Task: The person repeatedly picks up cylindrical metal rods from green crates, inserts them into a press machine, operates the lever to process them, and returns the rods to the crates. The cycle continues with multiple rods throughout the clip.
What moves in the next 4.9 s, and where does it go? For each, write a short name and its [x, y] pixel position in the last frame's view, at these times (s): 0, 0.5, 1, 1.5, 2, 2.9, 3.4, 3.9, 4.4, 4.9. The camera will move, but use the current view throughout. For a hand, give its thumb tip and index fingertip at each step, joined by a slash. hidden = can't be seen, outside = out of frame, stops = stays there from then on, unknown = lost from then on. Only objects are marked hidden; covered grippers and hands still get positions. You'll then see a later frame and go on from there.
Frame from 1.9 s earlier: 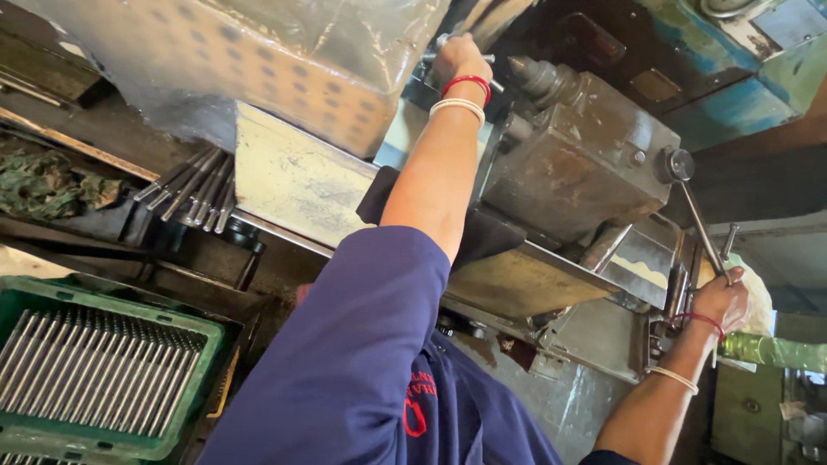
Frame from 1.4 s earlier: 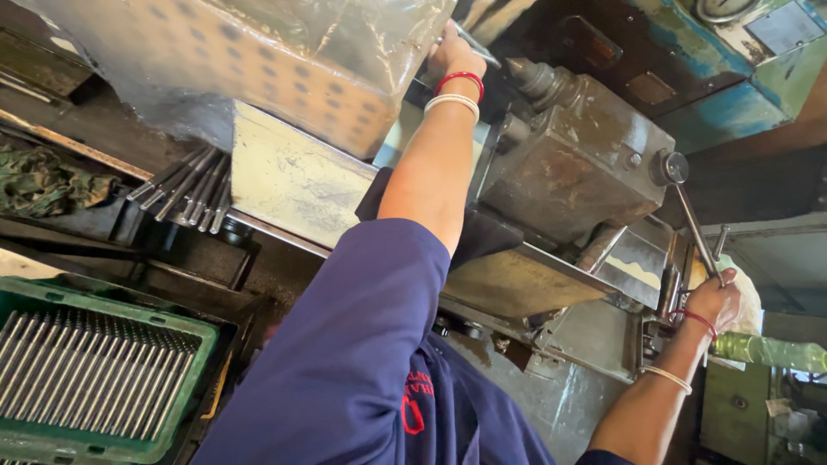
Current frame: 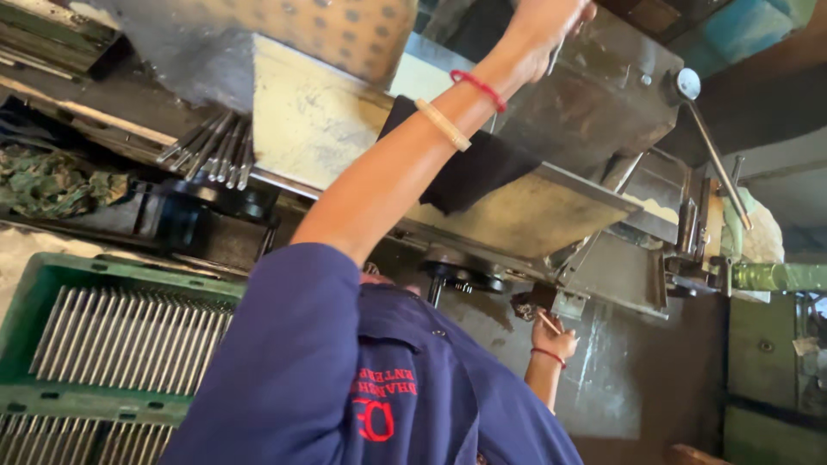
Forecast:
cylindrical steel rod: hidden hidden [58, 435] outside [3, 416] [16, 379] outside stops
cylindrical steel rod: hidden hidden hidden hidden hidden hidden hidden [117, 425] [103, 398] [72, 390]
small metal clamp collar: hidden hidden [149, 389] hidden hidden [72, 313] [98, 366] [121, 412] [95, 418] [77, 389]
left hand: outside [228, 194]/[202, 184] [93, 312]/[111, 329] [51, 343]/[76, 357] [75, 319]/[100, 337] outside outside outside [76, 378]/[91, 372] [85, 374]/[67, 369]
right hand: [584, 321]/[560, 301] [533, 307]/[521, 298] [189, 325]/[199, 336] [118, 342]/[129, 359] [128, 328]/[132, 346] [92, 313]/[83, 311] [92, 355]/[77, 363] [125, 411]/[128, 406] [103, 422]/[105, 412] [152, 398]/[163, 386]

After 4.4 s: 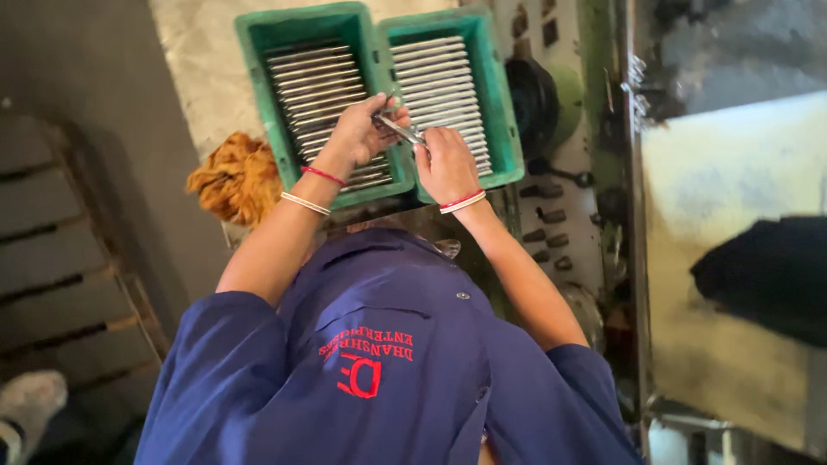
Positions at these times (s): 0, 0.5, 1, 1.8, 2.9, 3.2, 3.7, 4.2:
cylindrical steel rod: [399, 129] [456, 113] [434, 179] [505, 146] [429, 150] [403, 144] [391, 145] [399, 147]
small metal clamp collar: [419, 139] [458, 116] [479, 159] [501, 175] [439, 110] [402, 104] [387, 107] [397, 105]
left hand: [378, 94]/[389, 103] [480, 116]/[471, 99] [498, 140]/[476, 160] [537, 152]/[506, 162] [427, 90]/[437, 99] [397, 85]/[407, 94] [386, 87]/[391, 95] [394, 87]/[401, 94]
right hand: [417, 147]/[427, 144] [471, 175]/[471, 175] [502, 189]/[506, 182] [490, 196]/[500, 221] [519, 329]/[510, 352] [508, 319]/[502, 340] [492, 311]/[490, 330] [476, 323]/[478, 327]

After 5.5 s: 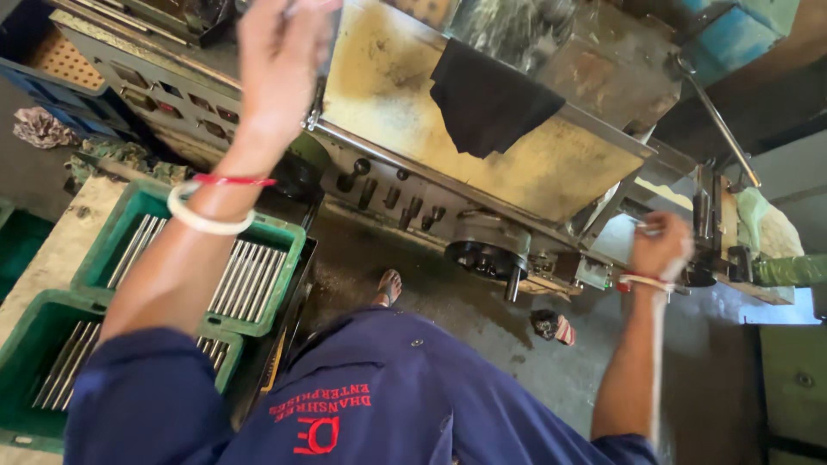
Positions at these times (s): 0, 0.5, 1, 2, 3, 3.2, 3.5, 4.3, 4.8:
long steel machine lever: [724, 132] [744, 120] [767, 100] [757, 89] [753, 103] [759, 102] [758, 105] [749, 115] [756, 109]
cylindrical steel rod: hidden hidden hidden [539, 4] [549, 28] [551, 32] hidden hidden hidden
cylindrical steel rod: hidden hidden hidden [544, 49] [553, 42] [552, 37] [550, 29] [543, 8] outside
left hand: [317, 3]/[325, 21] outside [581, 5]/[584, 8] outside/[531, 3] outside outside/[520, 11] outside/[520, 11] outside/[519, 6] outside/[520, 1]
right hand: [646, 227]/[649, 224] [793, 175]/[796, 179] [796, 149]/[773, 175] [796, 132]/[772, 163] [794, 141]/[780, 172] [804, 132]/[787, 164] [802, 131]/[784, 162] [790, 141]/[777, 174] [777, 148]/[792, 148]

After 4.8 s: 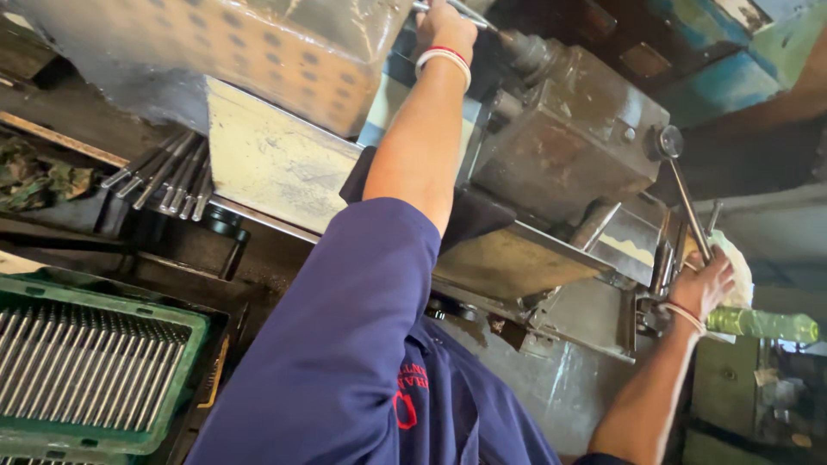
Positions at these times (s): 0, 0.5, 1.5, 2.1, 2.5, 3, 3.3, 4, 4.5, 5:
small metal clamp collar: hidden hidden [88, 369] [54, 425] [58, 415] [41, 448] [28, 418] [5, 362] [24, 394] [44, 423]
left hand: outside/[434, 13] outside [60, 359]/[77, 360] [9, 430]/[27, 431] [11, 416]/[26, 418] [28, 433]/[53, 438] outside/[17, 459] outside outside outside
right hand: [698, 257]/[715, 255] [570, 352]/[562, 345] [353, 367]/[364, 353] [76, 403]/[88, 418] [81, 391]/[89, 407] [59, 448]/[74, 439] [56, 461]/[67, 451] [28, 356]/[13, 360] [39, 398]/[32, 397] outside

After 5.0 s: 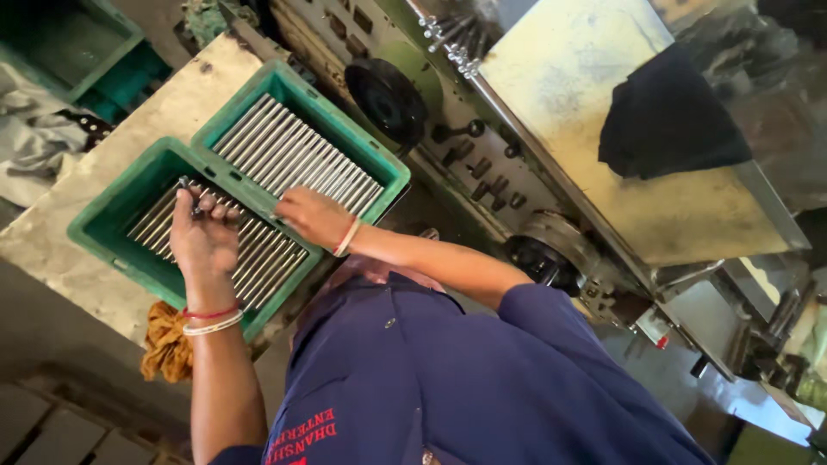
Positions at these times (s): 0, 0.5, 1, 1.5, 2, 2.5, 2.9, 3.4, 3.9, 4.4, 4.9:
cylindrical steel rod: hidden [245, 218] [241, 234] [292, 191] [301, 167] [318, 225] [320, 231] [339, 166] [224, 209] [263, 219] [233, 226]
small metal clamp collar: [281, 178] [252, 212] [259, 228] [310, 193] [306, 165] [349, 184] [351, 187] [354, 192] [200, 169] [253, 178] hidden
left hand: [178, 192]/[193, 195] [147, 248]/[159, 247] [165, 234]/[180, 235] [260, 168]/[274, 172] [324, 155]/[311, 153] [353, 160]/[347, 185] [357, 163]/[347, 187] [369, 157]/[356, 180] [206, 165]/[191, 152] [253, 168]/[251, 163] [219, 177]/[221, 171]
right hand: [288, 223]/[285, 215] [264, 217]/[260, 214] [270, 232]/[271, 226] [309, 202]/[317, 195] [357, 193]/[359, 200] [371, 197]/[369, 189] [361, 200]/[367, 202] [361, 200]/[375, 224] [481, 267]/[486, 291] [477, 280]/[479, 302] [466, 289]/[470, 309]

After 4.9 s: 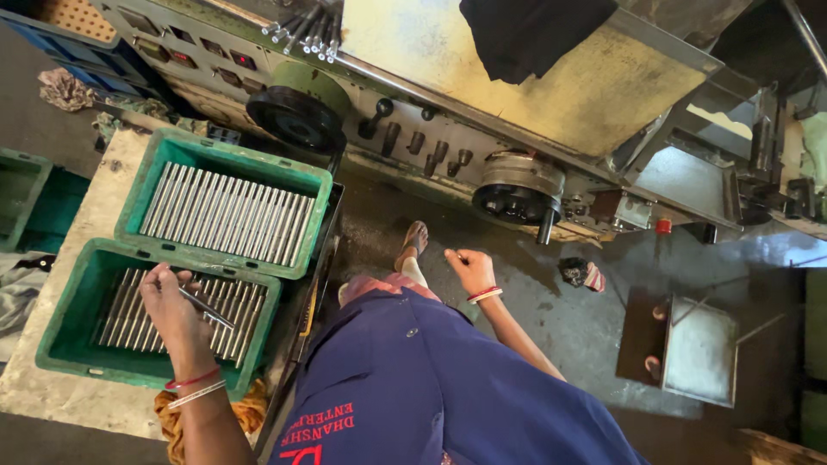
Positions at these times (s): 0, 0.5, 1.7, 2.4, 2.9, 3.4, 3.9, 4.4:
long steel machine lever: [809, 41] [809, 41] [809, 41] outside stops
cylindrical steel rod: [202, 306] [209, 314] [194, 319] hidden hidden outside outside outside
left hand: [164, 272]/[165, 266] [179, 281]/[178, 280] [168, 283]/[164, 278] outside outside outside outside outside
right hand: [448, 252]/[463, 268] [444, 253]/[458, 268] [450, 252]/[464, 265] outside outside outside outside outside

